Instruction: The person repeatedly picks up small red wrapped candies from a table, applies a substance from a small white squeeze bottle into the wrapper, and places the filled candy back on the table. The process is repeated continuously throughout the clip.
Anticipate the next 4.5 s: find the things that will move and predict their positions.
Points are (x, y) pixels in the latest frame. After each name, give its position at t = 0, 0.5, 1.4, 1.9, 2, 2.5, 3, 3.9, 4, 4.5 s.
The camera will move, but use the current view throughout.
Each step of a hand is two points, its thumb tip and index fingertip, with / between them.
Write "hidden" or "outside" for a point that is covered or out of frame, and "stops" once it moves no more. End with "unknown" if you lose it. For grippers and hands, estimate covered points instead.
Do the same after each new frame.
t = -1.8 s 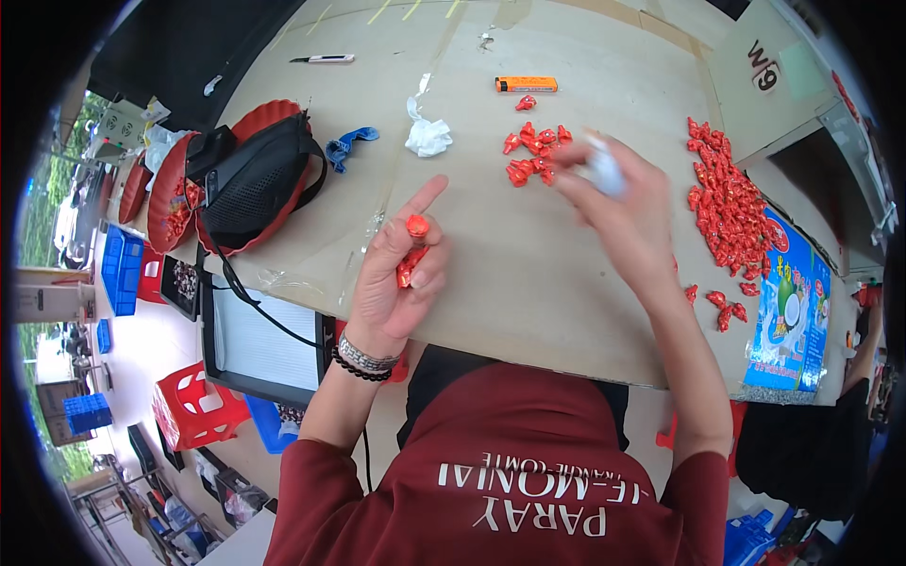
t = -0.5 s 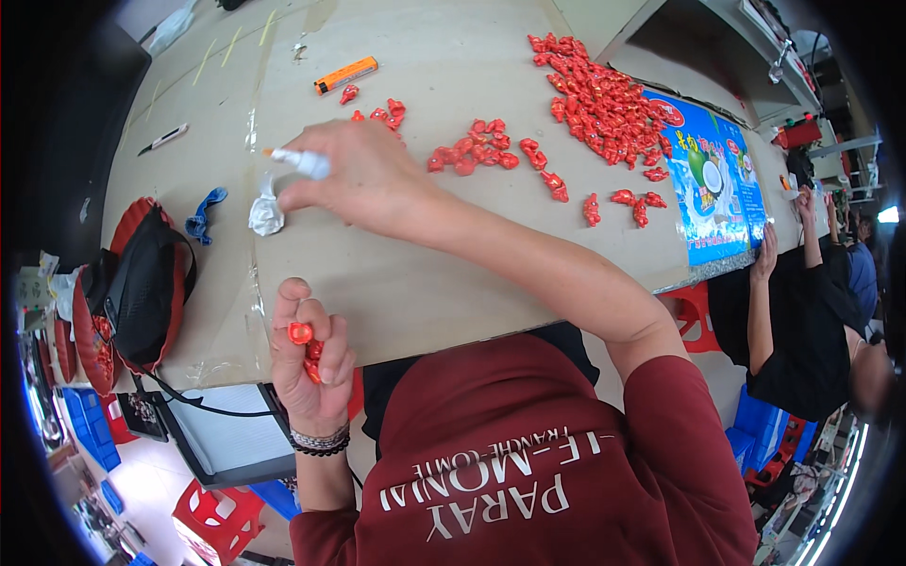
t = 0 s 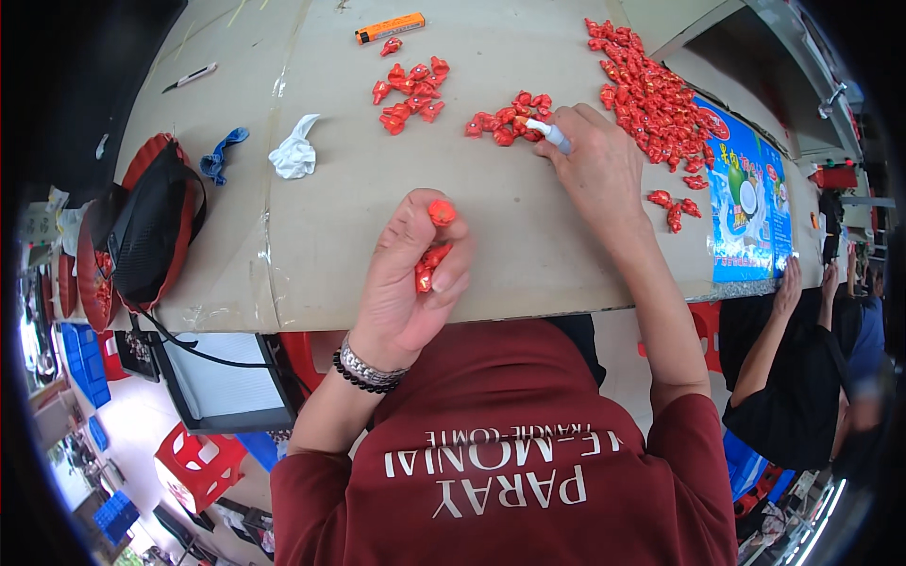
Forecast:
white squeeze bottle with orange tip: (553, 136) (606, 173) (599, 191) (604, 195) (614, 199) (608, 224) (607, 235) (597, 228) (596, 224) (579, 228)
red wrapped candy: (442, 212) (481, 218) (504, 214) (510, 216) (510, 217) (518, 223) (520, 227) (517, 229) (517, 226) (507, 238)
red wrapped candy: hidden (552, 191) (541, 199) (544, 205) (543, 209) (534, 215) (534, 221) (537, 226) (537, 225) (519, 238)
red wrapped candy: (432, 262) (470, 262) hidden hidden hidden hidden hidden hidden hidden hidden
left hand: (405, 205)/(438, 210) (451, 208)/(481, 218) (489, 215)/(501, 209) (498, 218)/(505, 212) (499, 219)/(506, 213) (512, 229)/(511, 222) (516, 232)/(512, 229) (494, 216)/(507, 221) (500, 220)/(509, 215) (502, 246)/(505, 242)
right hand: (547, 145)/(559, 130) (548, 199)/(561, 180) (553, 190)/(544, 178) (557, 196)/(550, 183) (556, 204)/(557, 191) (542, 226)/(554, 211) (531, 234)/(549, 217) (535, 232)/(541, 208) (536, 233)/(542, 214) (525, 237)/(534, 236)

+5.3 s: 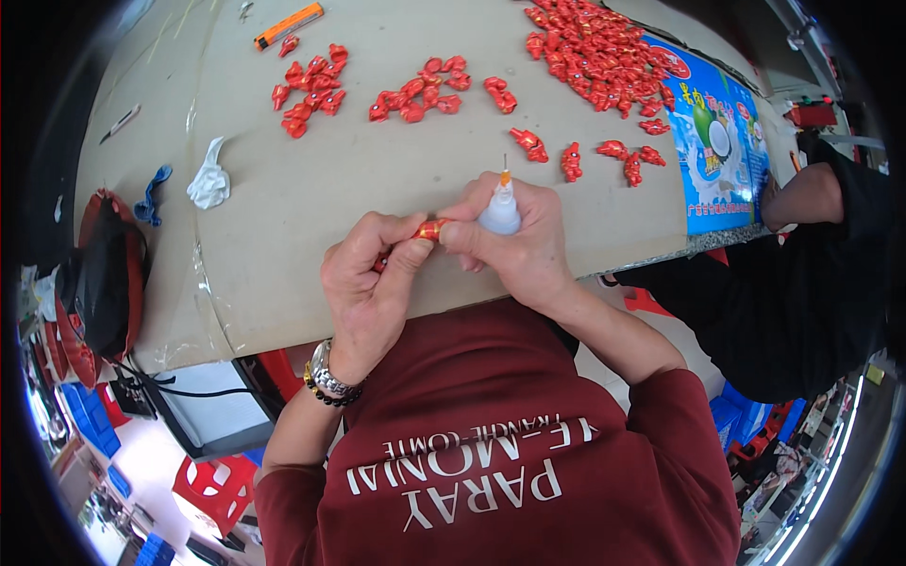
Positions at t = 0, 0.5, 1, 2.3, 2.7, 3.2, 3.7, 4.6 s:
white squeeze bottle with orange tip: (500, 212) (500, 212) (502, 211) (652, 112) (569, 165) (550, 178) (550, 181) (525, 215)
crumpled white tissue: (210, 184) (210, 184) (210, 184) (176, 174) (177, 183) stops
red wrapped candy: (426, 231) (426, 231) (429, 230) (209, 172) stops
red wrapped candy: hidden hidden hidden (222, 232) (406, 221) (420, 214) (403, 206) (401, 204)
red wrapped candy: hidden hidden hidden (215, 248) (388, 243) (416, 240) (403, 254) (400, 259)
left hand: (425, 238)/(421, 229) (424, 241)/(420, 232) (424, 237)/(422, 230) (173, 199)/(212, 182) (364, 196)/(402, 182) (395, 203)/(426, 190) (364, 202)/(428, 167) (383, 214)/(420, 182)
right hand: (444, 231)/(451, 225) (442, 229)/(451, 225) (443, 227)/(452, 222) (612, 93)/(613, 74) (507, 178)/(502, 136) (528, 205)/(534, 134) (535, 206)/(545, 160) (531, 235)/(556, 212)

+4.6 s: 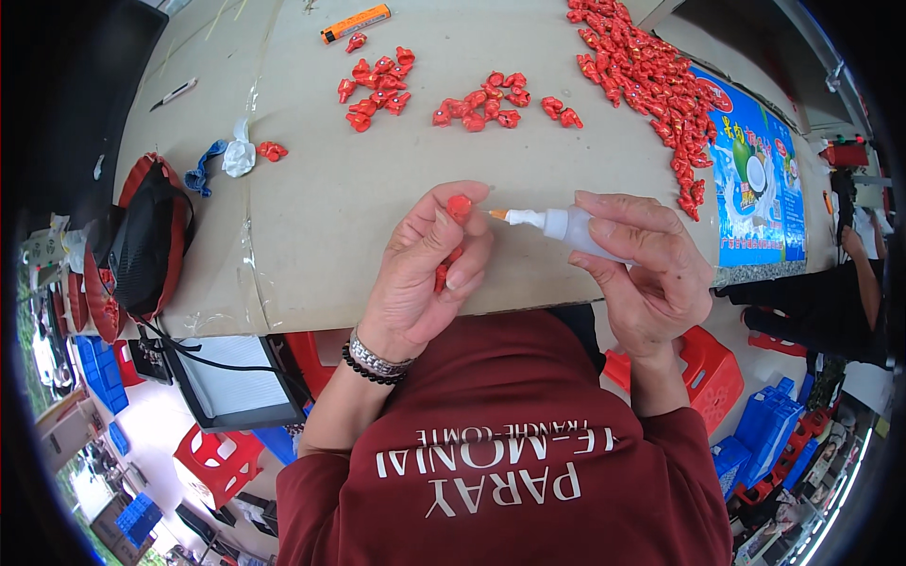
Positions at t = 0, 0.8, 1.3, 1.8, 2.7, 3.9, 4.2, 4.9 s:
white squeeze bottle with orange tip: (573, 229) (554, 239) (552, 235) (554, 235) (553, 230) (552, 237) (552, 239) (549, 244)
red wrapped candy: (459, 207) (469, 219) (471, 220) (472, 217) (471, 214) (457, 213) stops
left hand: (441, 213)/(477, 188) (456, 213)/(476, 217) (459, 215)/(479, 223) (459, 213)/(482, 224) (455, 208)/(480, 213) (455, 214)/(450, 196) stops
right hand: (576, 248)/(602, 229) (567, 255)/(581, 245) (567, 251)/(581, 241) (568, 254)/(586, 241) (569, 250)/(582, 237) (567, 257)/(581, 245) (567, 260)/(580, 249) (563, 264)/(579, 256)

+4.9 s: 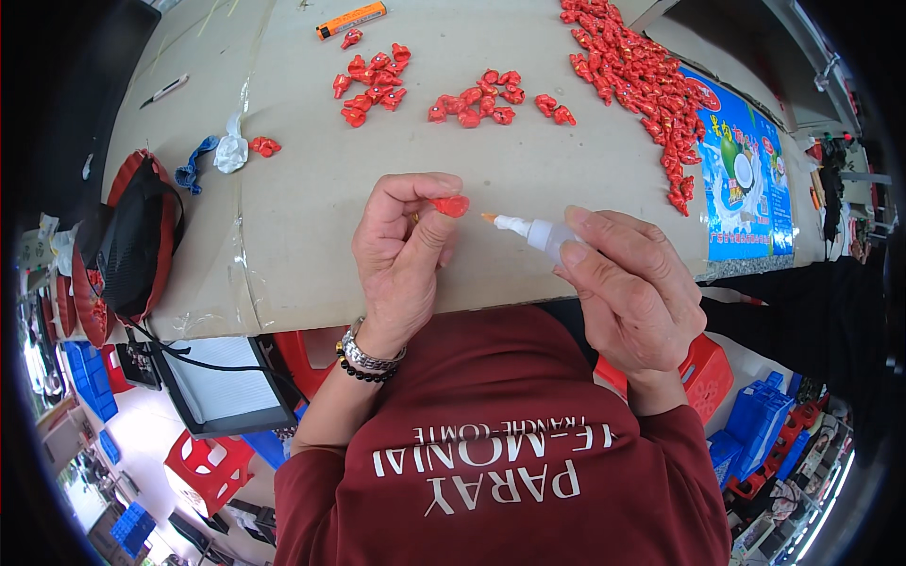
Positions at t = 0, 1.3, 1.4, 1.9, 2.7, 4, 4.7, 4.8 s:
white squeeze bottle with orange tip: (549, 236) (571, 80) (534, 84) (544, 131) (599, 192) (583, 197) (580, 227) (578, 228)
red wrapped candy: (452, 205) (457, 229) (452, 230) (448, 212) (473, 213) (486, 221) (494, 233) (495, 234)
red wrapped candy: hidden hidden hidden hidden (534, 199) (507, 213) (508, 221) (506, 223)
left hand: (451, 206)/(441, 188) (447, 224)/(452, 217) (442, 225)/(450, 220) (437, 217)/(447, 200) (453, 211)/(473, 206) (476, 228)/(475, 212) (490, 242)/(478, 229) (494, 245)/(477, 230)
right hand: (562, 256)/(579, 247) (544, 94)/(549, 81) (528, 90)/(531, 79) (551, 133)/(543, 117) (545, 202)/(543, 182) (513, 210)/(522, 206) (511, 224)/(526, 220) (510, 226)/(524, 222)

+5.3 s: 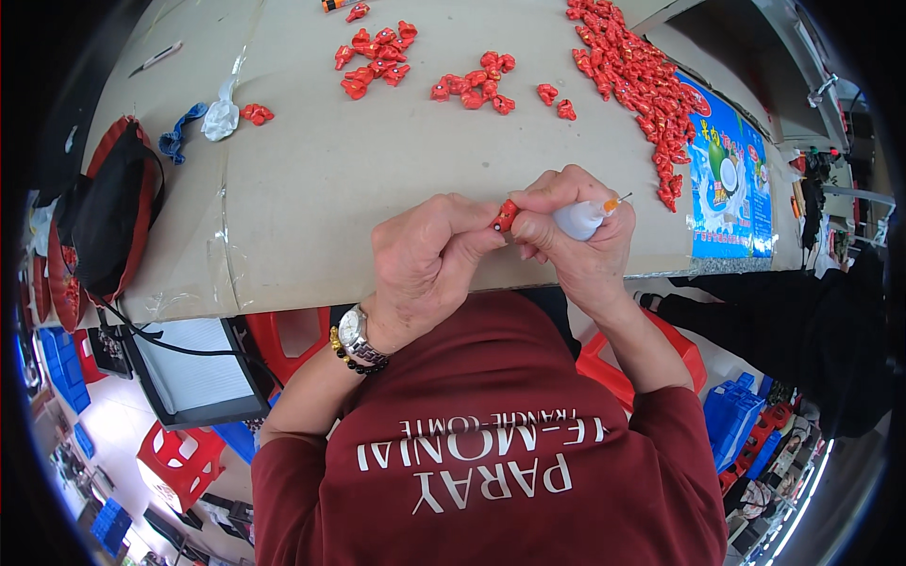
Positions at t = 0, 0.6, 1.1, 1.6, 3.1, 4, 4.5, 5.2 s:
white squeeze bottle with orange tip: (582, 218) (583, 203) (573, 182) (565, 188) (560, 185) (556, 192) (556, 192) (601, 180)
red wrapped candy: (501, 222) (505, 206) (493, 197) (487, 209) (497, 205) (498, 210) (490, 197) (531, 171)
red wrapped candy: (510, 211) (514, 195) (515, 192) (503, 210) (504, 205) (503, 211) (504, 192) (552, 170)
left hand: (503, 232)/(486, 218) (497, 212)/(488, 201) (467, 190)/(480, 200) (481, 217)/(478, 217) (481, 210)/(480, 221) (483, 210)/(483, 223) (463, 183)/(466, 214) (471, 198)/(478, 183)
right hand: (510, 221)/(521, 209) (506, 212)/(521, 192) (506, 195)/(512, 185) (505, 197)/(517, 207) (502, 202)/(514, 203) (495, 209)/(512, 208) (496, 206)/(490, 177) (549, 182)/(547, 159)

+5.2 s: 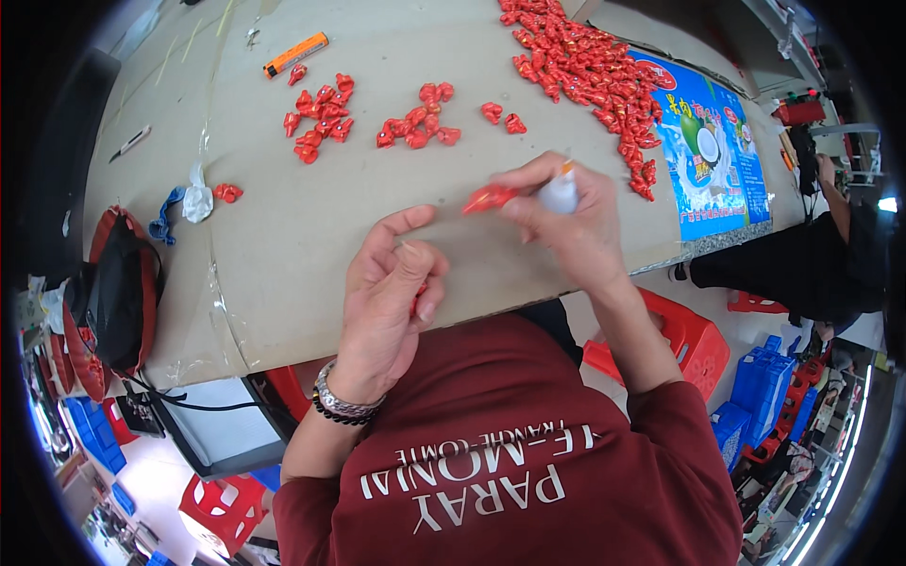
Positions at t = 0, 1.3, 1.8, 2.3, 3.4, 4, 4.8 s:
white squeeze bottle with orange tip: (559, 191) (534, 227) (513, 231) (511, 231) stops
red wrapped candy: (481, 201) (561, 158) stops
red wrapped candy: (501, 195) (572, 161) stops
red wrapped candy: (420, 291) (416, 236) stops
left hand: (425, 242)/(434, 223) (382, 222)/(417, 237) (383, 223)/(434, 235) (384, 230)/(438, 237) (400, 235)/(422, 240) (412, 246)/(416, 230) (407, 248)/(405, 217)
right hand: (506, 204)/(499, 183) (559, 236)/(551, 207) (536, 239)/(535, 218) (535, 237)/(534, 218) (538, 239)/(538, 221) stops

